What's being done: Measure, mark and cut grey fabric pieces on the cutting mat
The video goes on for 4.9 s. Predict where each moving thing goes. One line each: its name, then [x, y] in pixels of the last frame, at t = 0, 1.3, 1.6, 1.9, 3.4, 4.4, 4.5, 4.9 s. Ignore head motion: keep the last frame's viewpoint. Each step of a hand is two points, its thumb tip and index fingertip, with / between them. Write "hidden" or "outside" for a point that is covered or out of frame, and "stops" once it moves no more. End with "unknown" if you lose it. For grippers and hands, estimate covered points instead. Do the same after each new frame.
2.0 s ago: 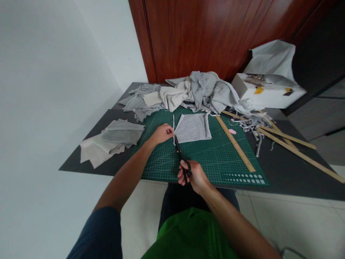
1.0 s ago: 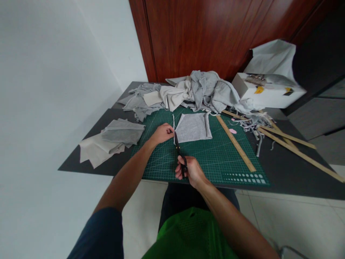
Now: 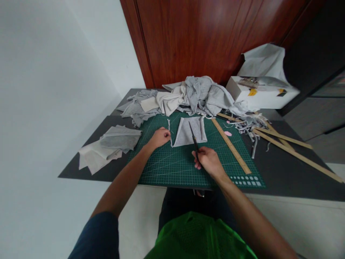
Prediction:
black tailor's scissors: [196, 145] [214, 136] [214, 129] hidden [218, 131] stops
grey fabric panel: [190, 132] [190, 132] [192, 130] [191, 130] [195, 139] [188, 128] [188, 128] [184, 127]
thin grey fabric strip: [170, 132] [235, 120] hidden hidden hidden hidden hidden hidden
left hand: [168, 137]/[170, 137] [230, 122]/[239, 120] [192, 128]/[199, 126] [187, 134]/[191, 132] [185, 135]/[179, 140] [177, 130]/[178, 125] [178, 130]/[178, 125] [173, 128]/[170, 123]
right hand: [193, 152]/[195, 157] [211, 142]/[215, 139] [213, 141]/[214, 135] unknown

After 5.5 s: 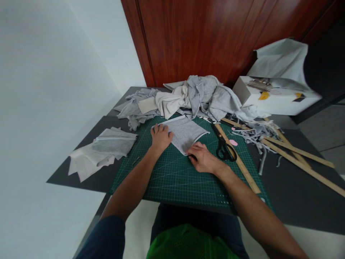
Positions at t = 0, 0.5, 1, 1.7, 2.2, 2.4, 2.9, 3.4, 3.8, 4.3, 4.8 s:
black tailor's scissors: [222, 142] [222, 142] [222, 142] [222, 159] [216, 164] [216, 170] [216, 179] [210, 175] [214, 177] [208, 174] [208, 173]
left hand: [172, 133]/[168, 128] [188, 154]/[189, 153] [189, 153]/[189, 151] [189, 150]/[192, 147] [183, 147]/[189, 153] [181, 147]/[188, 152] [189, 142]/[191, 151] [189, 141]/[192, 149] [187, 140]/[191, 150] stops
right hand: [191, 158]/[187, 158] [196, 154]/[190, 156] [223, 154]/[226, 147] [231, 173]/[231, 171] [223, 179]/[219, 173] [219, 182]/[222, 179] [220, 181]/[224, 190] [212, 176]/[216, 185] [219, 183]/[226, 191] [213, 178]/[219, 186] [215, 177]/[221, 183]

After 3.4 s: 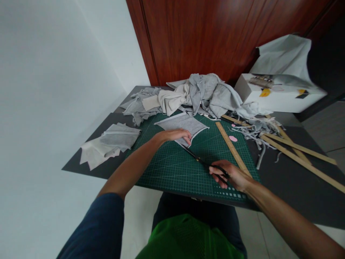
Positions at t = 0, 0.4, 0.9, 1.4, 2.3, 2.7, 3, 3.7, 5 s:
black tailor's scissors: [204, 163] [209, 167] [203, 163] [204, 162] [203, 162] [203, 162] [203, 164] [202, 161] [199, 156]
right hand: [207, 167]/[212, 176] [214, 174]/[221, 182] [208, 169]/[215, 177] [210, 167]/[216, 175] [207, 169]/[217, 175] [207, 170]/[216, 175] [208, 172]/[217, 177] [206, 170]/[216, 173] [201, 165]/[212, 168]

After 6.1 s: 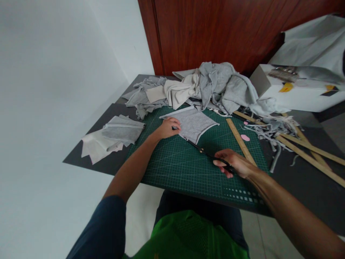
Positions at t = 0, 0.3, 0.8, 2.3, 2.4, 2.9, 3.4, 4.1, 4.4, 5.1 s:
black tailor's scissors: [207, 155] [205, 154] [203, 152] [197, 149] [197, 149] [194, 146] [193, 146] [190, 145] [191, 147] [188, 143]
left hand: [179, 131]/[180, 131] [179, 131]/[181, 131] [176, 130]/[181, 131] [170, 130]/[181, 132] [170, 130]/[181, 132] [170, 130]/[181, 132] [167, 129]/[178, 128] stops
right hand: [211, 164]/[221, 166] [209, 163]/[219, 166] [206, 161]/[217, 164] [198, 157]/[208, 161] [198, 157]/[207, 161] [196, 155]/[204, 159] [194, 154]/[202, 158] [191, 153]/[199, 157] [192, 154]/[200, 159] [189, 151]/[197, 154]

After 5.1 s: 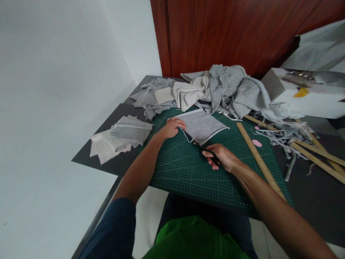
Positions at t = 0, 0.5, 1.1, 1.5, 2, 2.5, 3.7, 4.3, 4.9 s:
black tailor's scissors: [199, 146] [198, 145] [201, 146] [201, 146] [201, 146] [200, 144] [196, 140] [195, 139] [191, 137]
left hand: [175, 130]/[186, 130] [173, 127]/[184, 124] [175, 120]/[175, 120] [177, 126]/[176, 116] [175, 126]/[178, 116] [177, 126]/[180, 125] [171, 124]/[180, 124] stops
right hand: [200, 154]/[208, 158] [200, 153]/[208, 157] [204, 155]/[211, 158] [204, 154]/[211, 158] [204, 154]/[212, 158] [204, 152]/[211, 156] [200, 148]/[207, 152] [197, 146]/[204, 150] [194, 144]/[200, 147]

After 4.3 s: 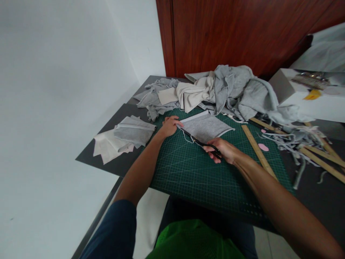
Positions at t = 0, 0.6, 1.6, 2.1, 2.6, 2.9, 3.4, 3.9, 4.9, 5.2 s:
black tailor's scissors: [198, 142] [194, 139] [199, 145] [215, 129] [217, 128] [233, 140] [231, 141] [231, 141] [226, 167] [226, 166]
grey fabric panel: [206, 127] [207, 126] [206, 128] [204, 129] [209, 134] [222, 146] [222, 146] [221, 145] [223, 143] [223, 143]
left hand: [173, 126]/[183, 125] [173, 127]/[182, 125] [173, 128]/[182, 126] [179, 126]/[182, 126] [184, 131]/[187, 132] [191, 136]/[194, 138] [190, 136]/[190, 137] [185, 132]/[188, 137] [193, 142]/[189, 135] [193, 143]/[189, 136]
right hand: [200, 148]/[208, 152] [197, 146]/[204, 150] [202, 152]/[210, 157] [217, 139]/[222, 147] [212, 134]/[215, 137] [227, 145]/[229, 149] [226, 147]/[229, 150] [225, 147]/[229, 150] [238, 176]/[243, 183] [236, 177]/[241, 183]

